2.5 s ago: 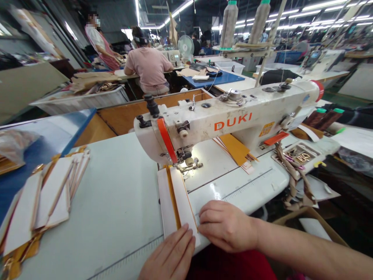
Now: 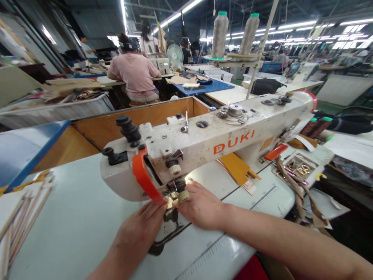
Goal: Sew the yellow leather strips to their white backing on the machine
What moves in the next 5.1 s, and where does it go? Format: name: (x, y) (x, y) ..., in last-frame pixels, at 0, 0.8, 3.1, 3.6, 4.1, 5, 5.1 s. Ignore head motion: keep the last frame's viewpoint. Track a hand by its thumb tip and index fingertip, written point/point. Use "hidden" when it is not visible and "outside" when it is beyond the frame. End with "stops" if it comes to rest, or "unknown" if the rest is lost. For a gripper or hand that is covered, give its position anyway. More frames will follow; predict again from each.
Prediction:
yellow zipper panel with two white-backed strips: (166, 202) (126, 248) outside stops
yellow leather zipper panel: hidden hidden hidden outside (144, 243) stops
left hand: (156, 216)/(169, 208) outside/(112, 266) unknown
right hand: (176, 208)/(181, 211) (154, 279)/(141, 277) unknown

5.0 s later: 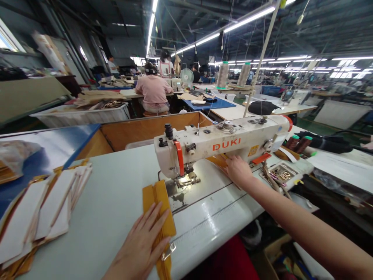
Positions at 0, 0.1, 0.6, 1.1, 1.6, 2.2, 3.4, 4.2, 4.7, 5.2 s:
yellow leather zipper panel: (159, 213) (159, 214) (158, 216) (159, 230) (157, 221) (156, 218) (166, 249) (166, 244) (166, 241) (166, 239)
white-backed yellow leather strip: (221, 163) (223, 163) (245, 201) (138, 256) (161, 222) (159, 222) (176, 244) (176, 240) stops
left hand: (165, 238)/(169, 211) (165, 238)/(169, 211) (159, 239)/(163, 213) (136, 223)/(148, 207) (152, 211)/(161, 199) (152, 214)/(162, 196) (166, 227)/(176, 207) stops
right hand: (226, 167)/(227, 167) (226, 165)/(227, 168) (257, 207)/(256, 207) (168, 267)/(156, 261) (169, 246)/(167, 223) (163, 219)/(163, 214) (179, 256)/(175, 243) stops

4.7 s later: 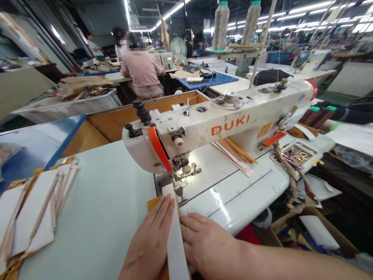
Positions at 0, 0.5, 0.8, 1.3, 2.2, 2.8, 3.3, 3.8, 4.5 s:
yellow leather zipper panel: (164, 243) (164, 241) (165, 244) (165, 249) (170, 230) (171, 225) (171, 228) (169, 217) (166, 217)
white-backed yellow leather strip: (175, 237) (175, 237) (176, 239) (177, 240) (180, 222) (181, 218) (183, 220) (181, 213) (180, 211)
left hand: (167, 226)/(175, 202) (166, 224)/(175, 201) (166, 225)/(175, 201) (160, 222)/(174, 203) (169, 208)/(179, 185) (171, 198)/(180, 183) (172, 197)/(180, 182) (188, 263)/(192, 243) (176, 253)/(188, 229)
right hand: (180, 262)/(177, 245) (179, 262)/(177, 245) (180, 256)/(176, 241) (176, 224)/(178, 223) (179, 214)/(185, 215) (179, 205)/(184, 206) (179, 205)/(183, 206) (203, 237)/(194, 234) (200, 254)/(193, 236)

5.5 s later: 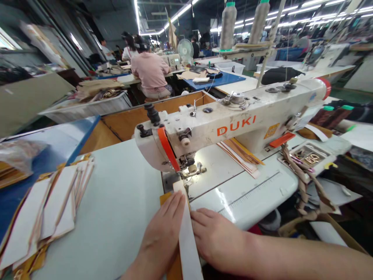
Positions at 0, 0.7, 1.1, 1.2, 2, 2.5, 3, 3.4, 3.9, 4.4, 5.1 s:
yellow leather zipper panel: (175, 241) (175, 222) (175, 223) (175, 224) (177, 242) (179, 234) (177, 225) (177, 223) (174, 212) (176, 215) (176, 215)
white-backed yellow leather strip: (186, 232) (184, 222) (184, 222) (184, 224) (187, 230) (187, 225) (188, 218) (188, 218) (187, 209) stops
left hand: (176, 217)/(184, 198) (173, 218)/(186, 197) (172, 218)/(185, 197) (173, 218)/(186, 197) (172, 215)/(185, 197) (175, 210)/(186, 192) (177, 198)/(184, 184) (178, 197)/(187, 181) (193, 252)/(198, 231) (191, 264)/(202, 251) (192, 264)/(202, 250)
right hand: (189, 248)/(188, 240) (186, 248)/(190, 241) (186, 248)/(190, 241) (186, 248)/(189, 241) (189, 217)/(188, 214) (186, 214)/(191, 214) (185, 202)/(191, 203) (185, 203)/(190, 203) (204, 230)/(195, 223) (211, 248)/(204, 245) (211, 249)/(200, 245)

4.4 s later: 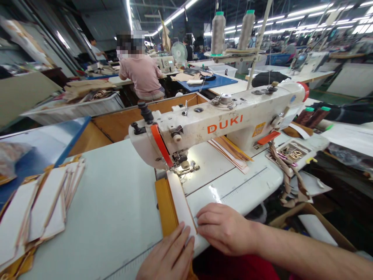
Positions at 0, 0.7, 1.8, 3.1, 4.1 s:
yellow leather zipper panel: (170, 211) (170, 211) (167, 200) (152, 189) (146, 257)
white-backed yellow leather strip: (181, 206) (181, 205) (178, 196) (164, 183) (123, 268)
left hand: (185, 256)/(195, 244) (185, 256)/(196, 243) (179, 239)/(190, 224) (163, 199)/(170, 190) (150, 217)/(155, 215)
right hand: (204, 239)/(197, 237) (203, 240)/(193, 237) (194, 223)/(195, 224) (183, 183)/(184, 185) (185, 216)/(178, 217)

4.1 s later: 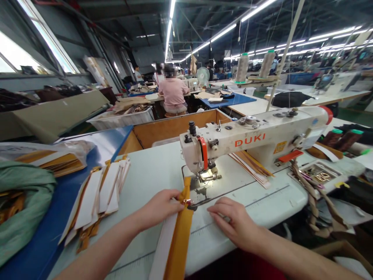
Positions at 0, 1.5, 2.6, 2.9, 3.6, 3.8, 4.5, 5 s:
yellow leather zipper panel: (181, 240) (184, 211) (190, 208) (192, 222) (188, 226) (188, 227) (200, 230) (199, 227)
white-backed yellow leather strip: (165, 243) (173, 212) (181, 213) (176, 207) (178, 235) (178, 236) (191, 235) (191, 230)
white-backed yellow leather strip: hidden (251, 160) (245, 246) (182, 234) (190, 229) (190, 228) (203, 231) (203, 228)
left hand: (184, 208)/(186, 209) (179, 179)/(176, 174) (221, 230)/(223, 203) (179, 217)/(188, 194) (181, 214)/(191, 199) (181, 213)/(191, 198) (192, 216)/(201, 198) (194, 215)/(202, 199)
right hand: (212, 212)/(206, 212) (257, 165)/(255, 166) (306, 257)/(302, 255) unknown

